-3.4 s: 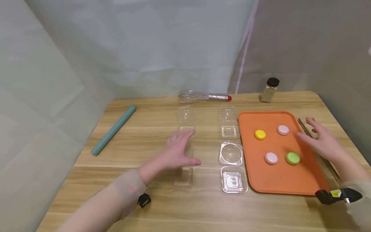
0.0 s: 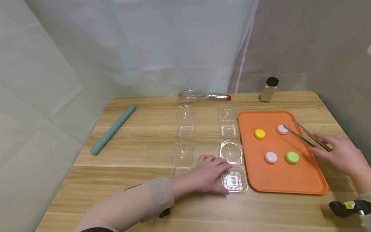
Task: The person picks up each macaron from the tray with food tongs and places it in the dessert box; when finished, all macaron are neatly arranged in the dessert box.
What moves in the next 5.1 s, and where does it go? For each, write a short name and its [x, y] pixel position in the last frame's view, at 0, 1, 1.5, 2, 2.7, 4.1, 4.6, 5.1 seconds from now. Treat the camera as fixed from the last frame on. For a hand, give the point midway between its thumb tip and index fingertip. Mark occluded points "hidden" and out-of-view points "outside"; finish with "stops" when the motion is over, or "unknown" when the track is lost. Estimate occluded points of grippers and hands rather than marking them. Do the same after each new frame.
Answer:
metal food tongs: [318, 144] [306, 160] [305, 162] [304, 164] [298, 162] [270, 175] stops
pale pink macaron: [271, 157] [271, 157] [271, 157] [271, 156] [260, 157] [235, 178] stops
right hand: [305, 142] [293, 162] [291, 166] [292, 166] [283, 165] [255, 180] stops

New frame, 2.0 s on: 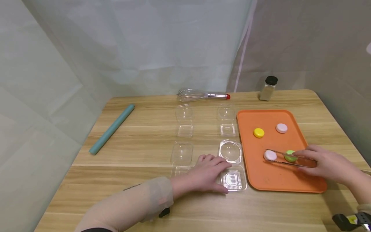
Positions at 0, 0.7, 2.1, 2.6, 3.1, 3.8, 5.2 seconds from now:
metal food tongs: [303, 162] [297, 161] [269, 174] [268, 174] [268, 173] [268, 173] [319, 159]
pale pink macaron: [270, 155] [260, 156] [235, 177] stops
left hand: [224, 179] [224, 179] [224, 179] [224, 179] [224, 179] [224, 179] [179, 176]
right hand: [291, 165] [282, 164] [254, 179] [252, 180] [252, 179] [252, 178] [306, 162]

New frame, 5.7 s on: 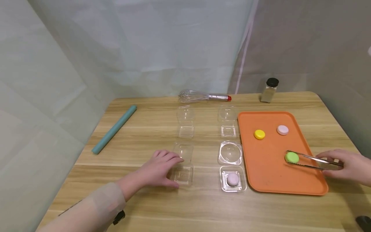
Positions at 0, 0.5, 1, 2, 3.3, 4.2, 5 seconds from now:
metal food tongs: [322, 163] [321, 163] [311, 159] [262, 159] [218, 168] [212, 168] [218, 166]
green macaron: [292, 157] [291, 157] [277, 154] [228, 161] [187, 172] [183, 174] [183, 175]
right hand: [314, 167] [310, 167] [298, 162] [246, 163] [202, 171] [198, 173] [204, 168]

